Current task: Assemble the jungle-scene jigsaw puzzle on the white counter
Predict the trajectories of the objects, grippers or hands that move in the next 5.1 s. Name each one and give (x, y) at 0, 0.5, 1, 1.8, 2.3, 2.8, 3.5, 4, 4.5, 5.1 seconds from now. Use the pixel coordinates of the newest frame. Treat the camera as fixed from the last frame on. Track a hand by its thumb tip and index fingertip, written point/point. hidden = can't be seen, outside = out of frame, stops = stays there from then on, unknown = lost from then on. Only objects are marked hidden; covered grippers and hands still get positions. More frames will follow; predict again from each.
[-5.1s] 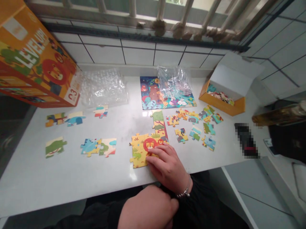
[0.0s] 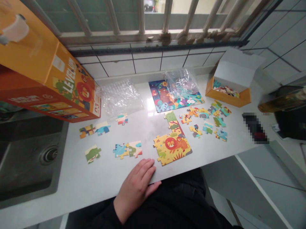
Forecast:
green and yellow jigsaw piece: (217, 105) (217, 105) (217, 105) (217, 105) (217, 105) (217, 105) (217, 102) (210, 115) (163, 159) (163, 162)
left hand: (158, 182)/(155, 169) (159, 180)/(156, 171) (156, 178)/(157, 174) (161, 170)/(162, 161) (160, 168)/(162, 159) (162, 167)/(163, 158) (162, 166)/(165, 158) (164, 166)/(164, 156) (166, 168)/(160, 155) (162, 168)/(160, 158)

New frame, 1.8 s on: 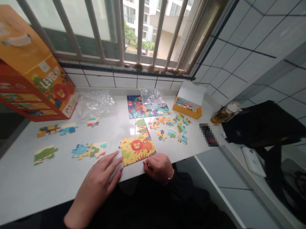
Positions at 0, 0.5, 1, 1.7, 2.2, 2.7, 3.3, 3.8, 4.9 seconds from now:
green and yellow jigsaw piece: (180, 117) (180, 117) (180, 117) (181, 115) (169, 120) (124, 158) (123, 160) (119, 160) (119, 159)
left hand: (119, 169)/(123, 160) (122, 171)/(125, 161) (123, 169)/(126, 159) (122, 165)/(126, 158) (124, 166)/(126, 155) (126, 168)/(121, 154) (122, 168)/(120, 155) (114, 166)/(120, 156) (120, 167)/(124, 159)
right hand: (145, 161)/(150, 168) (143, 162)/(148, 167) (167, 131)/(167, 134) (180, 118)/(183, 112) (168, 120)/(168, 117) (127, 156)/(132, 159) (128, 157)/(134, 162) (131, 151)/(136, 159) (126, 155)/(134, 162)

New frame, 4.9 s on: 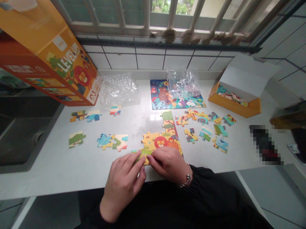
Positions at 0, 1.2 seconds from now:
right hand: (148, 157)/(157, 165) (156, 173)/(166, 174)

